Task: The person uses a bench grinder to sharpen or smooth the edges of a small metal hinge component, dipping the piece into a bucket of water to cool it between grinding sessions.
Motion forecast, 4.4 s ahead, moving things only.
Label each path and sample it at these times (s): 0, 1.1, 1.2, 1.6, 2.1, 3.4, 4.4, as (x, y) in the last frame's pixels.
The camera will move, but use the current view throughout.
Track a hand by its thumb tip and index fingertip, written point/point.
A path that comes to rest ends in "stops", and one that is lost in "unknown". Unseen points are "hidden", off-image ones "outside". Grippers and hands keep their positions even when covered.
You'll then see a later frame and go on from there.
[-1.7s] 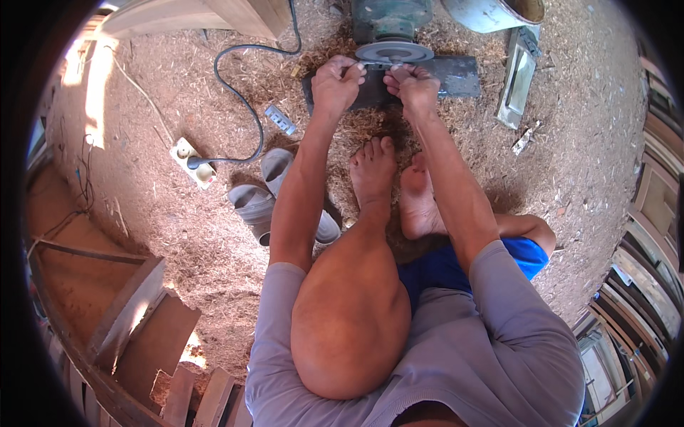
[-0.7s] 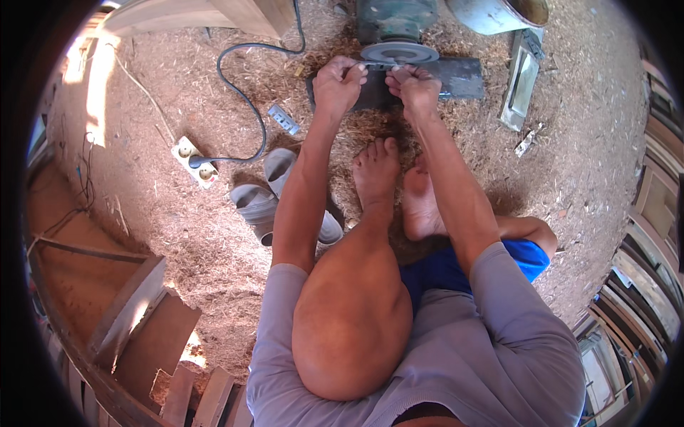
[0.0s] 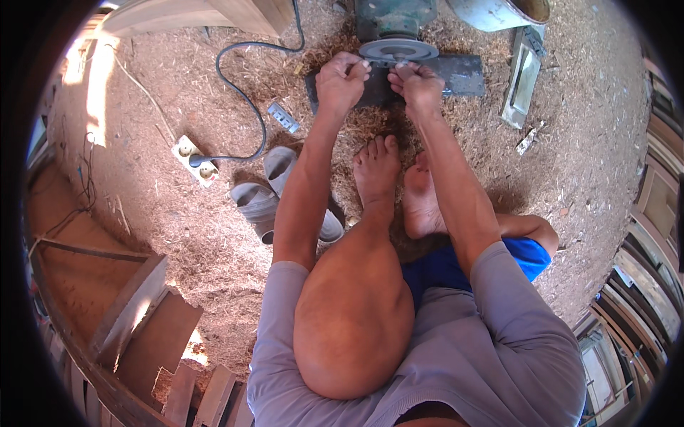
small flat metal plate: (384, 64) (383, 105) (388, 108) (378, 130) (367, 129) (374, 142) (371, 153)
left hand: (363, 65)/(362, 65) (363, 93)/(361, 82) (366, 97)/(365, 86) (356, 106)/(362, 107) (358, 113)/(364, 108) (340, 127)/(355, 99) (347, 141)/(370, 124)
right hand: (399, 64)/(401, 67) (416, 121)/(407, 107) (421, 127)/(411, 112) (390, 156)/(385, 141) (384, 158)/(386, 152) (391, 154)/(382, 147) (390, 160)/(381, 160)

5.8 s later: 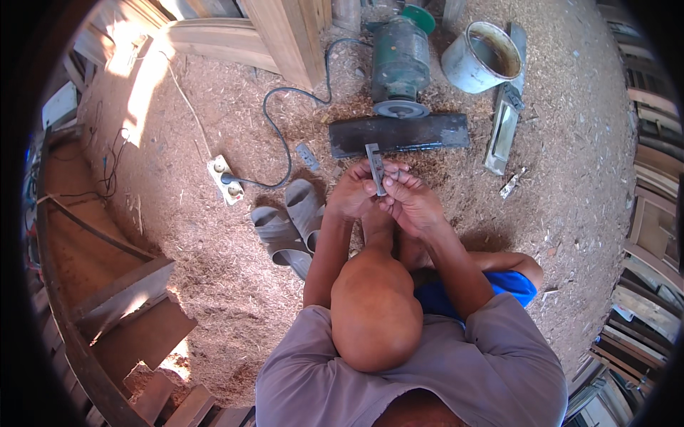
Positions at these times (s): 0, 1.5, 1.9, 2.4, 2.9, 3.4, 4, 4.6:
small flat metal plate: (376, 170) (487, 186) (485, 185) (480, 183) (478, 182) (476, 181) (475, 179) (422, 152)
left hand: (375, 185)/(394, 169) (478, 176)/(476, 177) (475, 177)/(473, 178) (470, 175)/(468, 177) (468, 175)/(467, 174) (466, 170)/(467, 173) (456, 168)/(453, 169) (406, 151)/(404, 150)
right hand: (388, 180)/(380, 173) (496, 214)/(497, 205) (495, 214)/(496, 205) (492, 209)/(492, 201) (490, 208)/(492, 199) (488, 207)/(489, 197) (490, 197)/(488, 192) (435, 158)/(436, 159)

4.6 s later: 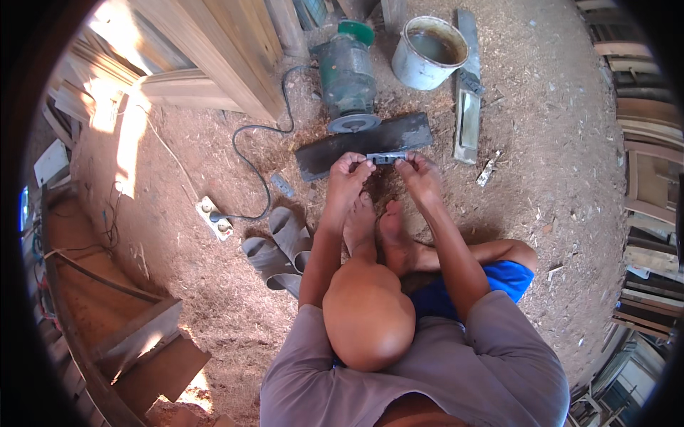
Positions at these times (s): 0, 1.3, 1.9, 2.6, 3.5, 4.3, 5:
small flat metal plate: (386, 158) (363, 137) (359, 136) (359, 136) (361, 136) (354, 137) (350, 136)
left hand: (370, 161)/(368, 160) (349, 140)/(348, 140) (345, 138)/(346, 140) (346, 137)/(346, 139) (347, 137)/(347, 139) (341, 140)/(341, 142) (337, 140)/(338, 141)
right hand: (399, 162)/(400, 162) (373, 137)/(376, 138) (369, 138)/(373, 138) (367, 137)/(372, 138) (369, 137)/(373, 136) (369, 137)/(367, 139) (364, 137)/(363, 138)

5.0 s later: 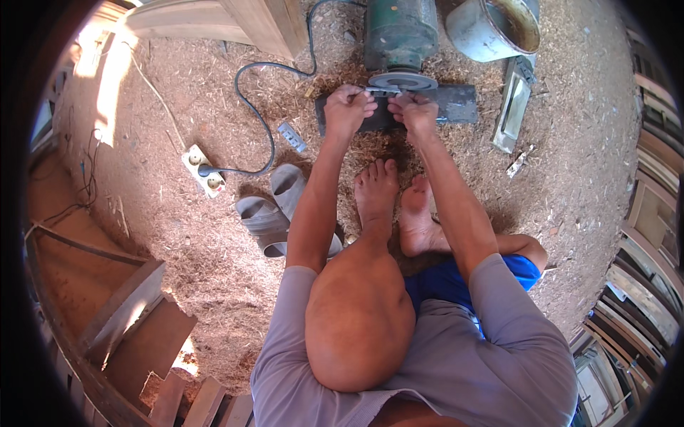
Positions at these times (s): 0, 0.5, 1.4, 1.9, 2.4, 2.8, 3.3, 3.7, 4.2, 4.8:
small flat metal plate: (382, 91) (383, 91) (382, 90) (379, 90) (382, 90) (384, 91) (377, 94) (403, 123) (500, 176) (505, 177)
left hand: (365, 93)/(366, 94) (367, 93)/(367, 93) (366, 92)/(367, 93) (360, 92)/(361, 93) (366, 91)/(366, 92) (366, 91)/(366, 93) (358, 96)/(358, 98) (382, 118)/(380, 113) (494, 151)/(495, 141) (491, 156)/(493, 154)
right hand: (398, 96)/(396, 97) (401, 94)/(398, 95) (400, 94)/(396, 96) (393, 93)/(391, 95) (399, 94)/(397, 95) (400, 93)/(398, 94) (392, 100)/(390, 100) (432, 147)/(426, 138) (505, 231)/(516, 214) (522, 219)/(525, 207)

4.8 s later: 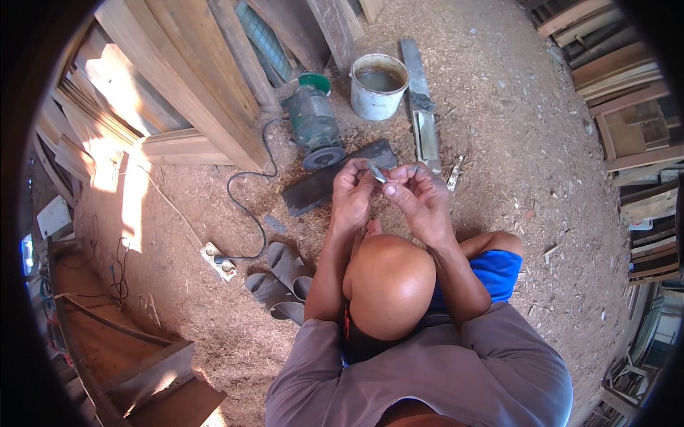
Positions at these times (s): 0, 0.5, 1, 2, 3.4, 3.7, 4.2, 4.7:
small flat metal plate: (377, 173) (375, 171) (377, 187) (368, 193) (379, 75) (371, 82) (355, 94) (334, 111)
left hand: (373, 169)/(374, 167) (370, 170)/(372, 168) (363, 175)/(368, 160) (356, 188)/(373, 176) (385, 234)/(396, 229) (387, 232)/(399, 231) (390, 230)/(402, 229) (347, 224)/(350, 212)
right hand: (389, 186)/(392, 180) (388, 183)/(390, 178) (388, 191)/(385, 185) (378, 198)/(375, 196) (379, 75)/(380, 70) (395, 83)/(397, 86) (387, 79)/(390, 78) (336, 114)/(340, 116)

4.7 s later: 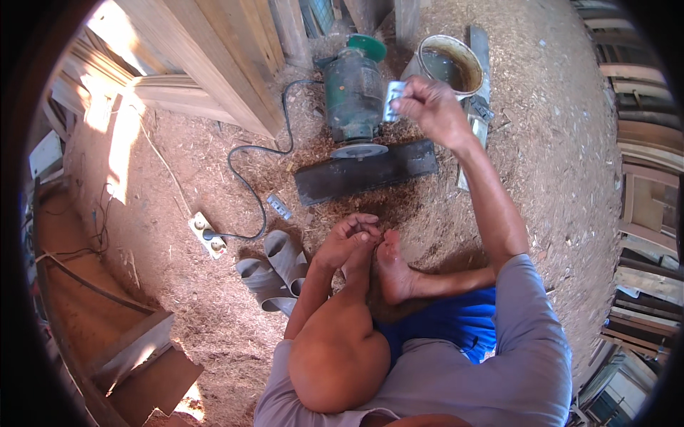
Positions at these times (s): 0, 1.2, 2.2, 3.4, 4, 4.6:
small flat metal plate: (393, 101) (396, 204) (381, 204) (365, 225) (359, 228) (358, 220)
left hand: (368, 237)/(374, 220) (400, 214)/(401, 198) (388, 218)/(379, 191) (352, 219)/(367, 207) (341, 219)/(359, 211) (363, 235)/(376, 217)
right hand: (395, 106)/(399, 109) (403, 200)/(397, 203) (393, 210)/(388, 213) (380, 230)/(373, 230) (375, 236)/(371, 235) (371, 230)/(366, 230)

